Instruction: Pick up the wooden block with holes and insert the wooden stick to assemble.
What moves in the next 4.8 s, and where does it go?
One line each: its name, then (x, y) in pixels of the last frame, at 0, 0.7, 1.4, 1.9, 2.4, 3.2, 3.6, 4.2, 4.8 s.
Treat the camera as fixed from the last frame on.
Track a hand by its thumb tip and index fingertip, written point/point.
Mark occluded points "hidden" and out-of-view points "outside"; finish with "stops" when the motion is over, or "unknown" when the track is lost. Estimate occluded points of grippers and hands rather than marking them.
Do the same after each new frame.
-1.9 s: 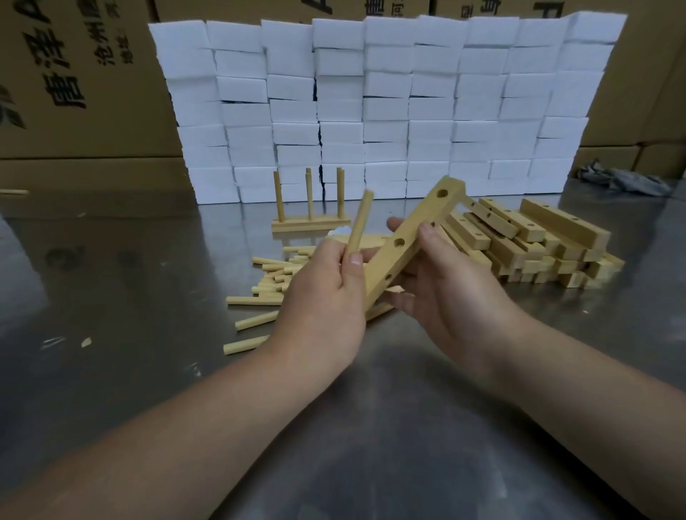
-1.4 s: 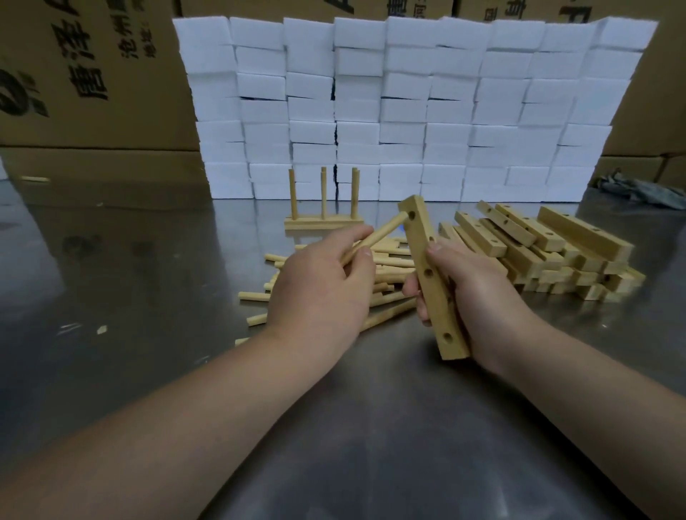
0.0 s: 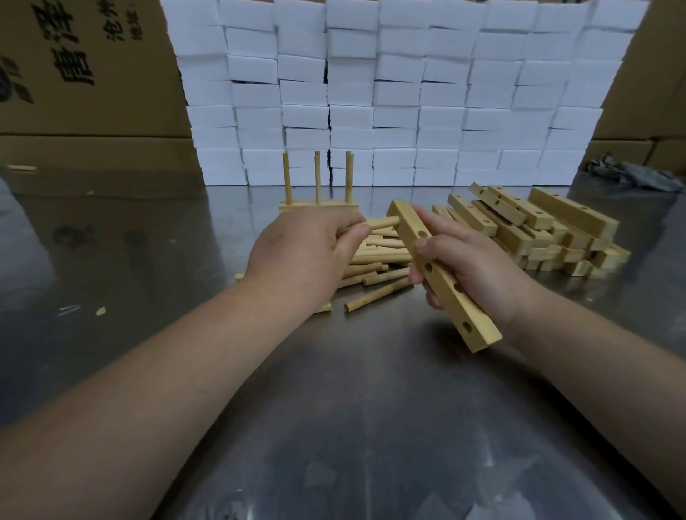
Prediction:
wooden block with holes: (444, 274) (438, 286) (437, 284) (432, 282) (452, 240) (432, 252) (433, 249) (424, 258) (435, 251)
wooden stick: (360, 225) (352, 239) (352, 240) (353, 236) (408, 173) (370, 196) (363, 198) (356, 211) (379, 199)
wooden stick: (377, 295) (377, 295) (377, 295) (377, 295) (395, 295) (391, 250) (391, 250) (384, 258) (395, 242)
left hand: (365, 215)/(362, 228) (367, 228)/(365, 231) (361, 232)/(363, 228) (354, 205)/(349, 226) (379, 287)/(378, 292) (379, 248)/(387, 234) (380, 242)/(387, 243) (392, 259)/(391, 256) (380, 232)/(366, 208)
right hand: (407, 239)/(396, 199) (400, 248)/(381, 222) (397, 247)/(387, 218) (400, 244)/(393, 213) (453, 206)/(435, 200) (431, 217)/(412, 202) (429, 215)/(410, 194) (422, 220)/(406, 203) (442, 213)/(432, 197)

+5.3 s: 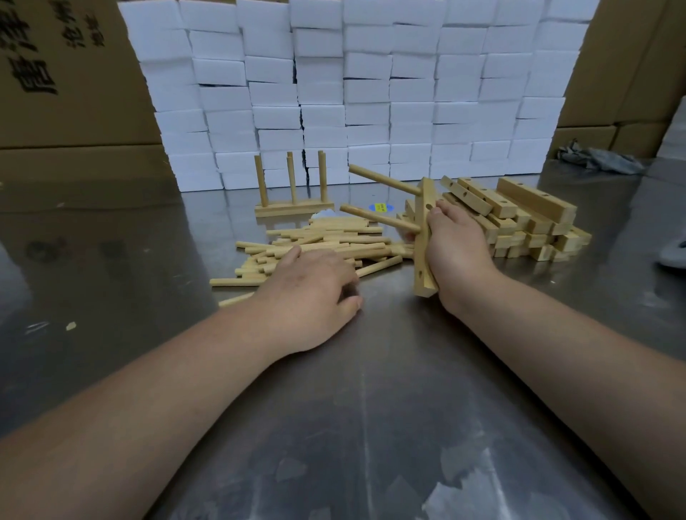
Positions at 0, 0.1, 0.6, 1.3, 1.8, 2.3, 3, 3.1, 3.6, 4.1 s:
wooden block with holes: (424, 237) (424, 238) (420, 239) (422, 236) (414, 236) (410, 230) (403, 235) (405, 234) (400, 238) (422, 229)
wooden stick: (385, 180) (383, 181) (376, 183) (380, 179) (364, 181) (348, 179) (348, 182) (347, 181) (333, 188) (398, 152)
wooden stick: (379, 219) (378, 219) (373, 223) (376, 219) (365, 225) (356, 230) (353, 230) (353, 229) (345, 240) (388, 188)
wooden stick: (374, 268) (372, 272) (365, 292) (377, 277) (374, 280) (376, 283) (371, 283) (371, 284) (374, 298) (379, 234)
left hand: (365, 288)/(365, 286) (366, 284)/(365, 284) (354, 282)/(358, 284) (374, 274)/(386, 272) (378, 279)/(395, 265) (387, 279)/(395, 277) (384, 279)/(391, 274) (390, 279)/(395, 281) (392, 285)/(394, 311) (317, 203)/(323, 216)
right hand: (435, 208)/(432, 196) (436, 209)/(430, 197) (431, 209)/(419, 201) (433, 207)/(419, 200) (424, 205)/(412, 191) (414, 199)/(398, 183) (409, 207)/(397, 191) (411, 204)/(397, 190) (404, 205)/(384, 189) (436, 201)/(424, 193)

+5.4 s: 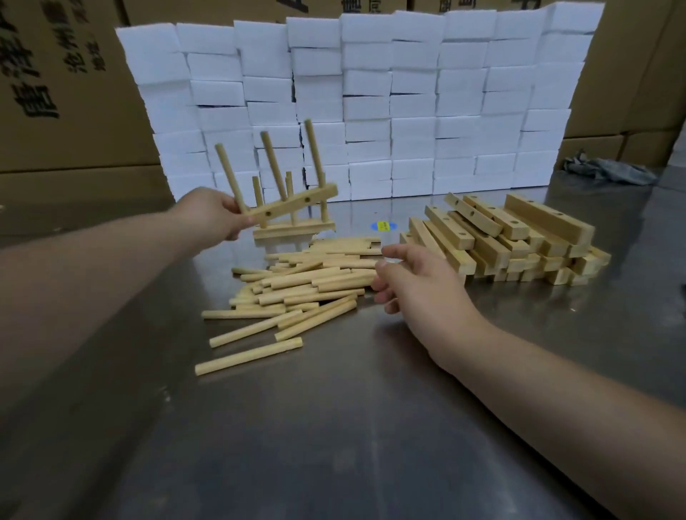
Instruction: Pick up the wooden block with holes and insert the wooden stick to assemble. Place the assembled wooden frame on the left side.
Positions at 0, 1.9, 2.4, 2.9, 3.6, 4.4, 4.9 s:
wooden block with holes: (292, 204) (301, 230) (297, 231) stops
wooden stick: (315, 153) (323, 198) (316, 200) stops
wooden stick: (274, 166) (294, 201) stops
wooden stick: (230, 178) (261, 202) (255, 205) stops
wooden block with holes: (414, 242) (414, 242) (414, 242) (404, 245) (389, 249) (397, 264) (381, 291)
wooden stick: (249, 356) (249, 356) (249, 356) (249, 356) (249, 356) (298, 336) (279, 261)
left hand: (261, 218)/(253, 224) (277, 231)/(261, 239) (324, 199)/(325, 204) (403, 245)/(412, 238) (364, 273)/(377, 266) (306, 317)/(305, 301) (276, 262)/(293, 219)
right hand: (374, 259)/(371, 243) (367, 270)/(357, 275) (374, 276)/(358, 272) (405, 252)/(394, 264) (387, 243)/(367, 253) (384, 267)/(372, 269) (354, 268)/(361, 272)

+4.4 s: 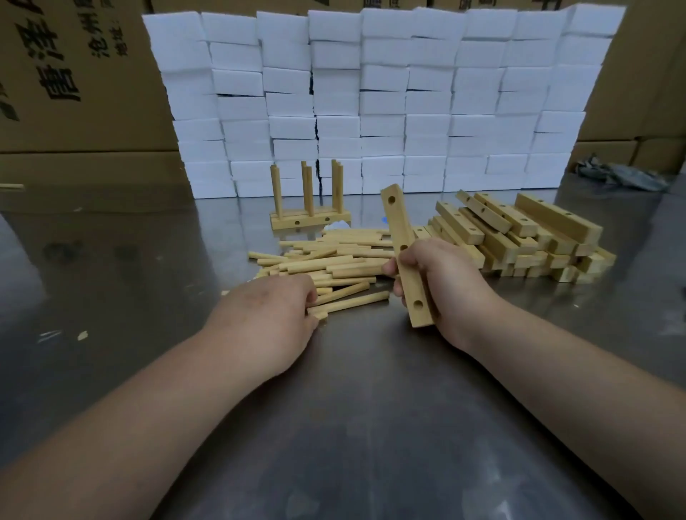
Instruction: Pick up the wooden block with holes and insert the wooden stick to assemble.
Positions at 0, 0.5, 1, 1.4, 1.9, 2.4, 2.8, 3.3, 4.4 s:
wooden block with holes: (407, 255) (390, 281) (403, 297) (402, 300) (401, 306) (401, 312) (399, 313) (420, 271) (406, 270)
wooden stick: (313, 317) (301, 245) (320, 263) (319, 265) (320, 267) (314, 271) (313, 273) (353, 212) (334, 221)
wooden stick: (348, 303) (348, 303) (348, 303) (348, 303) (348, 303) (348, 303) (348, 303) (348, 303) (352, 272)
left hand: (321, 300)/(320, 285) (297, 245)/(314, 206) (319, 256)/(331, 233) (319, 258)/(332, 240) (321, 255)/(338, 244) (332, 258)/(343, 279) (329, 263)/(331, 253) (290, 224)/(301, 231) (338, 263)/(352, 251)
right hand: (397, 256)/(385, 258) (370, 255)/(376, 259) (382, 279)/(347, 224) (381, 283)/(342, 233) (377, 283)/(345, 243) (356, 280)/(340, 243) (358, 272)/(342, 240) (403, 229)/(400, 208) (395, 233)/(380, 213)

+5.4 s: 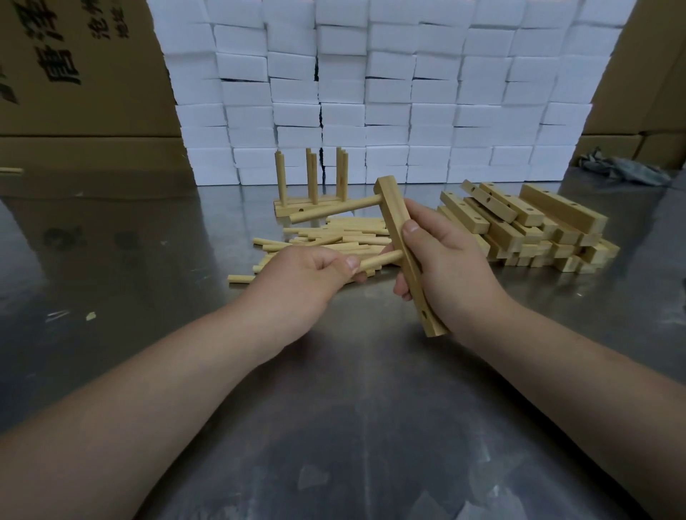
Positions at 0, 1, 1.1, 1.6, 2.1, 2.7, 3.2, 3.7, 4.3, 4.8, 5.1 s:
wooden block with holes: (408, 257) (406, 259) (412, 256) (411, 274) (411, 277) (415, 277) (430, 259) (420, 263) (417, 260) (439, 252) (433, 251)
wooden stick: (336, 208) (337, 203) (342, 201) (339, 218) (338, 227) (336, 227) (374, 198) (356, 201) (354, 198) (409, 183) (381, 201)
wooden stick: (361, 265) (354, 259) (354, 257) (353, 280) (353, 288) (356, 286) (376, 247) (371, 259) (367, 257) (399, 219) (379, 232)
left hand: (358, 250)/(369, 277) (344, 227)/(346, 268) (304, 197)/(316, 234) (318, 211)/(331, 211) (315, 214)/(323, 255) (328, 225)/(343, 229) (350, 232)/(358, 241) (360, 251)/(375, 267) (355, 240)/(367, 258) (338, 286)/(334, 269) (336, 280)/(332, 284)
right hand: (401, 220)/(389, 190) (401, 219)/(388, 194) (411, 220)/(401, 195) (399, 224)/(378, 200) (389, 222)/(371, 202) (394, 223)/(367, 215) (428, 210)/(411, 197) (415, 209)/(395, 189) (416, 205)/(401, 181) (451, 210)/(429, 223) (421, 228)/(411, 232)

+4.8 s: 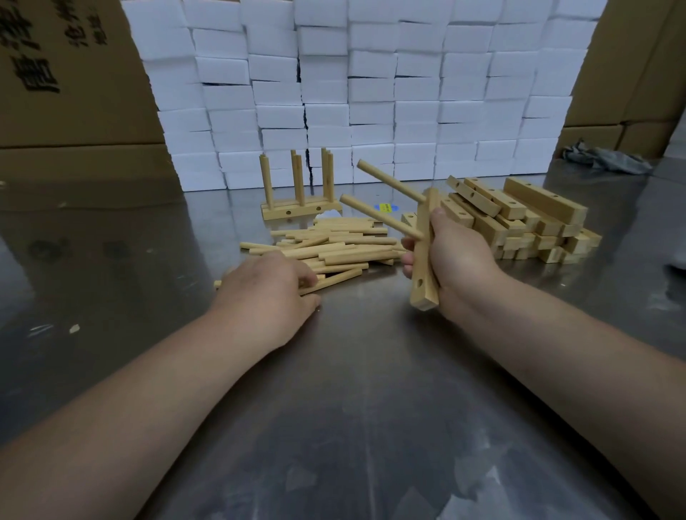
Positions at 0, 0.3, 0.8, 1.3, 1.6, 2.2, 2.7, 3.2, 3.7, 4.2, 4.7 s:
wooden block with holes: (424, 249) (418, 248) (419, 231) (410, 224) (407, 226) (403, 225) (394, 228) (394, 229) (388, 238) (400, 253) (397, 253)
wooden stick: (391, 181) (365, 200) (378, 174) (362, 166) (358, 167) (349, 168) (334, 171) (330, 176) (328, 185) (337, 199) (334, 202)
wooden stick: (382, 218) (362, 231) (369, 213) (358, 215) (354, 217) (349, 220) (336, 226) (335, 233) (332, 238) (343, 251) (341, 257)
wooden stick: (329, 282) (328, 290) (349, 268) (368, 275) (365, 276) (364, 280) (355, 285) (361, 292) (350, 290) (365, 303) (364, 303)
left hand: (325, 286)/(321, 270) (323, 281)/(319, 285) (321, 252)/(342, 243) (347, 262)/(367, 261) (359, 274)/(375, 255) (356, 278)/(375, 260) (372, 290)/(383, 267) (375, 288)/(389, 285) (376, 291)/(379, 295) (383, 301)/(381, 330) (379, 301)/(391, 311)
right hand: (434, 206)/(413, 220) (405, 225)/(395, 230) (416, 208)/(404, 204) (412, 201)/(392, 191) (406, 204)/(387, 194) (402, 202)/(377, 201) (390, 206)/(368, 210) (394, 207)/(367, 203) (385, 215)/(362, 216) (394, 228)/(371, 240) (395, 230)/(372, 240)

